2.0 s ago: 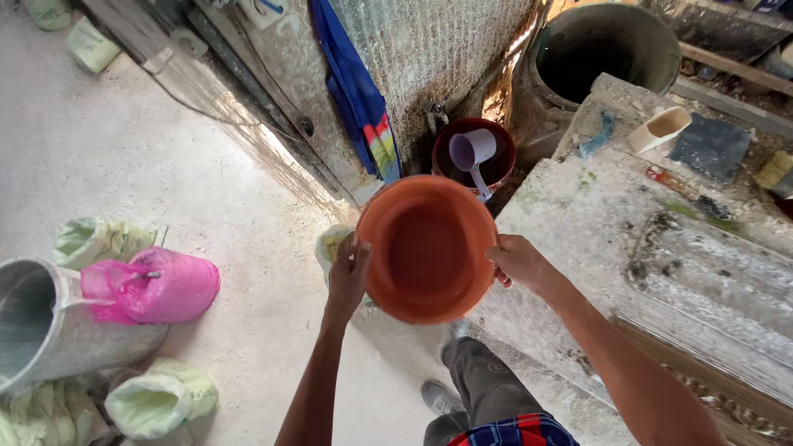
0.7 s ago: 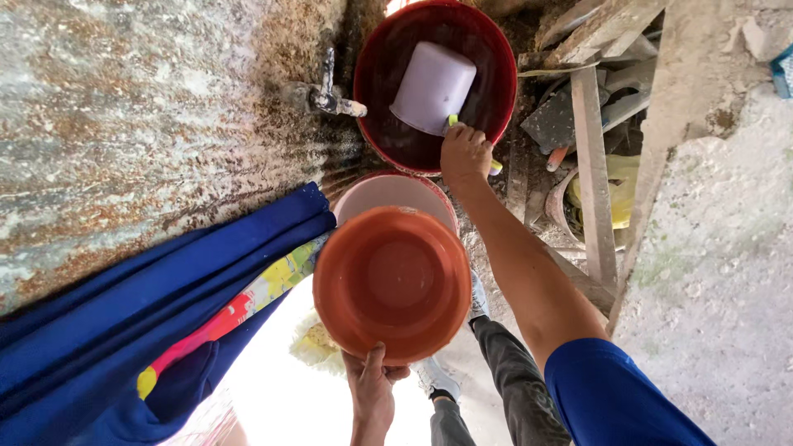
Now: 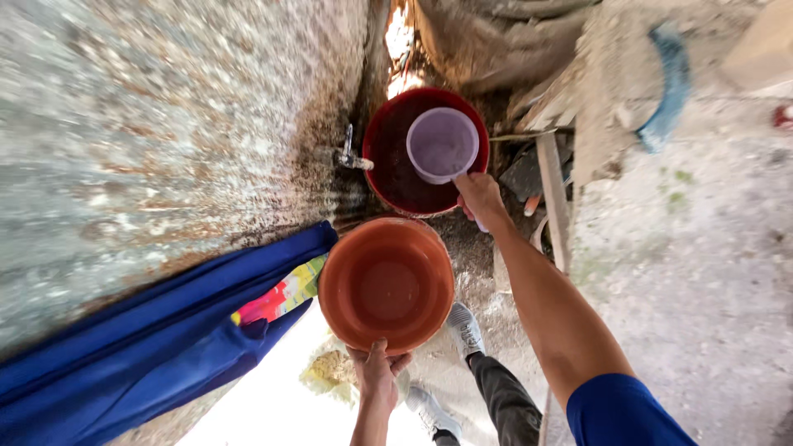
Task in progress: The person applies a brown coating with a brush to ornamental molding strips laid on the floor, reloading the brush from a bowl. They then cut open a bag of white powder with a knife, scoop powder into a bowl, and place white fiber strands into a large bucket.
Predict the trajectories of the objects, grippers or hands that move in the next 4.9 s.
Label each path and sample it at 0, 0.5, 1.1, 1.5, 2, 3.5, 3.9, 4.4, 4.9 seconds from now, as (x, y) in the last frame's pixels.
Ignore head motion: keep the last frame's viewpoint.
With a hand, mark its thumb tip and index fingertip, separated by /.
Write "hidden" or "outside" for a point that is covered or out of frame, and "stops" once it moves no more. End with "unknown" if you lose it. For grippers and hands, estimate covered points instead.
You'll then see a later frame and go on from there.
orange plastic bowl: (387, 286) (377, 250) (382, 245) (375, 253) (393, 259) outside outside outside outside
lilac plastic water dipper: (442, 145) (424, 169) (424, 179) (406, 220) (442, 158) hidden hidden hidden hidden
left hand: (381, 337)/(362, 329) (385, 302)/(348, 290) (383, 299)/(360, 282) (384, 300)/(366, 283) (386, 316)/(374, 299) outside outside outside outside
right hand: (456, 173)/(460, 194) (459, 202)/(474, 202) (453, 227)/(463, 220) (450, 253)/(450, 245) (435, 181)/(447, 174) outside outside outside outside

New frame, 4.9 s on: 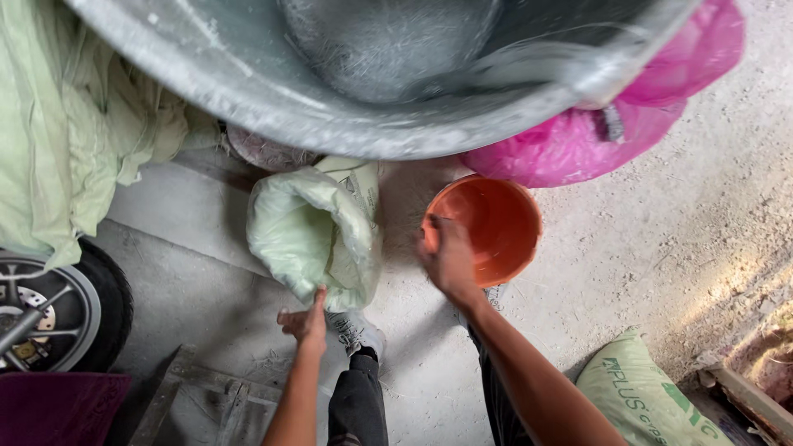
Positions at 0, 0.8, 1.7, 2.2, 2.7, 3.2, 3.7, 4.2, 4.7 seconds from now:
small green sack with rolled rim: (316, 233) (182, 297) (183, 216) stops
left hand: (330, 268)/(283, 295) (150, 354)/(147, 339) (66, 348)/(99, 316) unknown
right hand: (409, 228)/(428, 200) (162, 276)/(159, 235) (432, 379)/(446, 350) unknown

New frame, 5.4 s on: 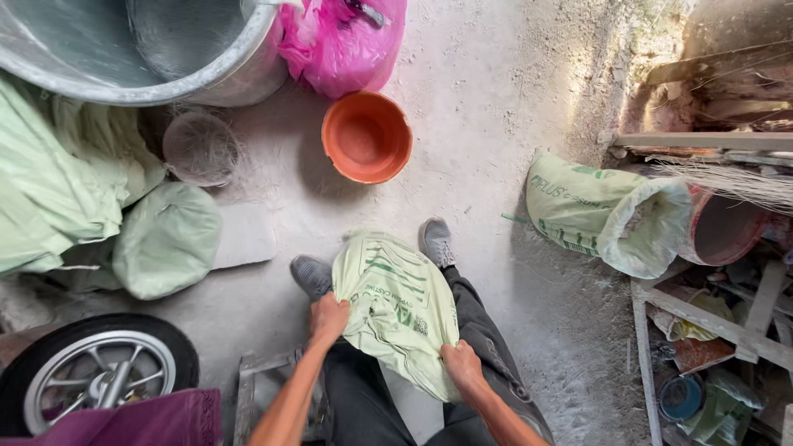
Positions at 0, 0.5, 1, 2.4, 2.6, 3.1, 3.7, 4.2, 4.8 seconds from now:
green gypsum powder sack: (394, 310) (325, 268) (307, 203) (296, 192) (301, 191) (299, 201) (296, 182) stops
knife with dark handle: (365, 11) (365, 11) (365, 11) (365, 11) (365, 11) (361, 12) (408, 174) (347, 161) (331, 152)
left hand: (346, 294)/(338, 295) (294, 224)/(282, 223) (301, 254)/(292, 271) (297, 182)/(281, 193) (289, 183)/(287, 199) (294, 222)/(276, 232) (329, 185)/(325, 195) (299, 190)/(285, 190) (317, 184)/(312, 197)
right hand: (444, 346)/(448, 350) (351, 321)/(345, 325) (313, 260)/(330, 275) (277, 120)/(278, 122) (344, 68)/(346, 81) (367, 21)/(372, 12) (401, 198)/(407, 203) (326, 190)/(345, 195) (318, 181)/(327, 183)

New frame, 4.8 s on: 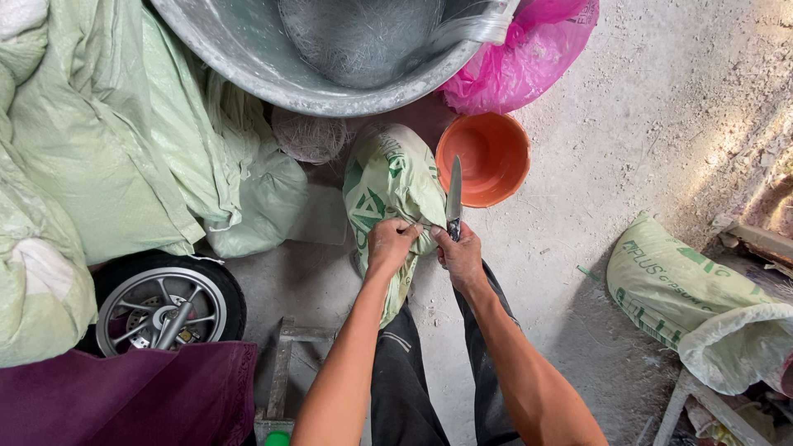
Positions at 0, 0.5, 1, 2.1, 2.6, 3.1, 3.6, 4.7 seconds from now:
green gypsum powder sack: (393, 204) (393, 198) (393, 201) (399, 205) (395, 208) (392, 223) stops
knife with dark handle: (455, 201) (417, 245) (437, 275) (401, 334) (428, 379) (648, 90) (524, 57) (554, 81)
white string: hidden hidden hidden (387, 420) outside (481, 312) (352, 327) hidden
left hand: (425, 223)/(413, 231) (409, 240)/(413, 244) (407, 258)/(410, 264) outside (393, 318)/(412, 314) (481, 278)/(483, 295) (331, 286)/(347, 313) (356, 361)/(358, 347)
right hand: (429, 221)/(435, 224) (428, 262)/(435, 255) (444, 290)/(457, 290) (380, 332)/(394, 335) (410, 373)/(424, 372) (559, 155)/(571, 166) (516, 53)/(526, 46) (618, 346)/(616, 342)

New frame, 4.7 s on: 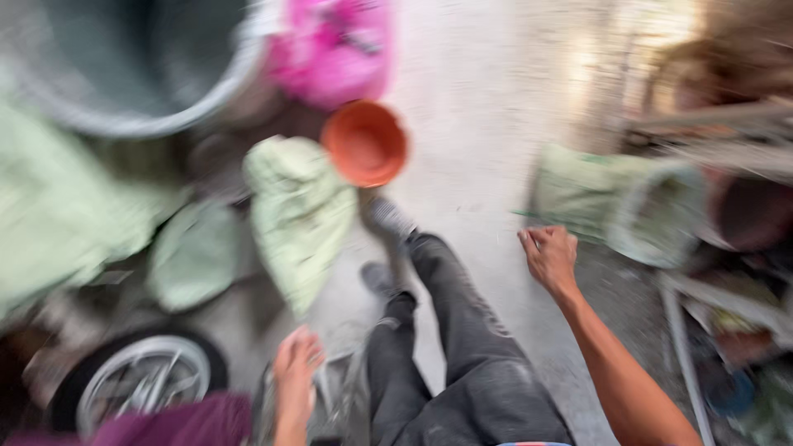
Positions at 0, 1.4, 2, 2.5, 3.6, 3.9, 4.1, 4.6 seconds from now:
green gypsum powder sack: (297, 213) (294, 217) (304, 211) (304, 195) (297, 202) stops
left hand: (300, 334)/(304, 326) (306, 189)/(281, 175) (244, 183)/(235, 176) (283, 206)/(281, 187) (259, 254)/(235, 208) (246, 241)/(239, 201) (253, 205)/(248, 175) (212, 169)/(204, 162)
right hand: (519, 232)/(522, 232) (382, 224)/(384, 214) (296, 184)/(311, 175) (287, 204)/(291, 199) (347, 207)/(344, 175) (328, 215)/(346, 187) (326, 205)/(332, 167) (379, 193)/(367, 168)

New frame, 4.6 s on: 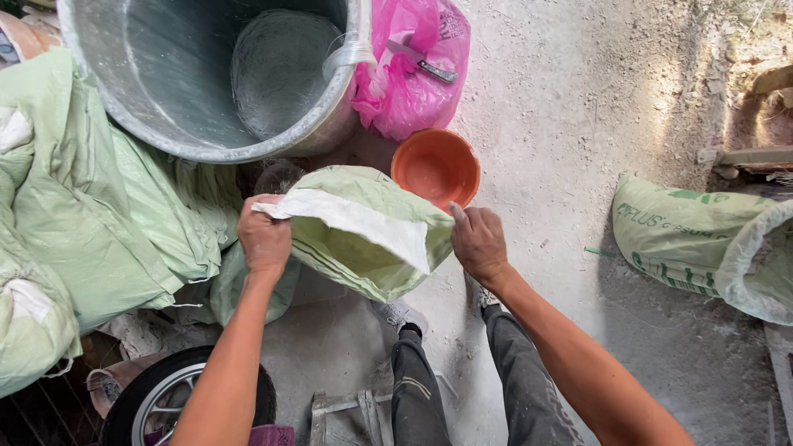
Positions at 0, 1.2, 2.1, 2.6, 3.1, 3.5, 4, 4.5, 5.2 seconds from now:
green gypsum powder sack: (362, 229) (358, 250) stops
left hand: (292, 195)/(286, 188) (379, 286)/(377, 278) (558, 255)/(556, 290) (709, 351)/(685, 364) outside (511, 290)/(495, 291) (558, 318)/(539, 309) (575, 300)/(559, 292) (607, 290)/(599, 294)
right hand: (452, 228)/(444, 200) (400, 327)/(393, 332) (652, 369)/(624, 361) outside outside outside/(788, 273) (778, 291)/(775, 293) outside (615, 342)/(605, 304)

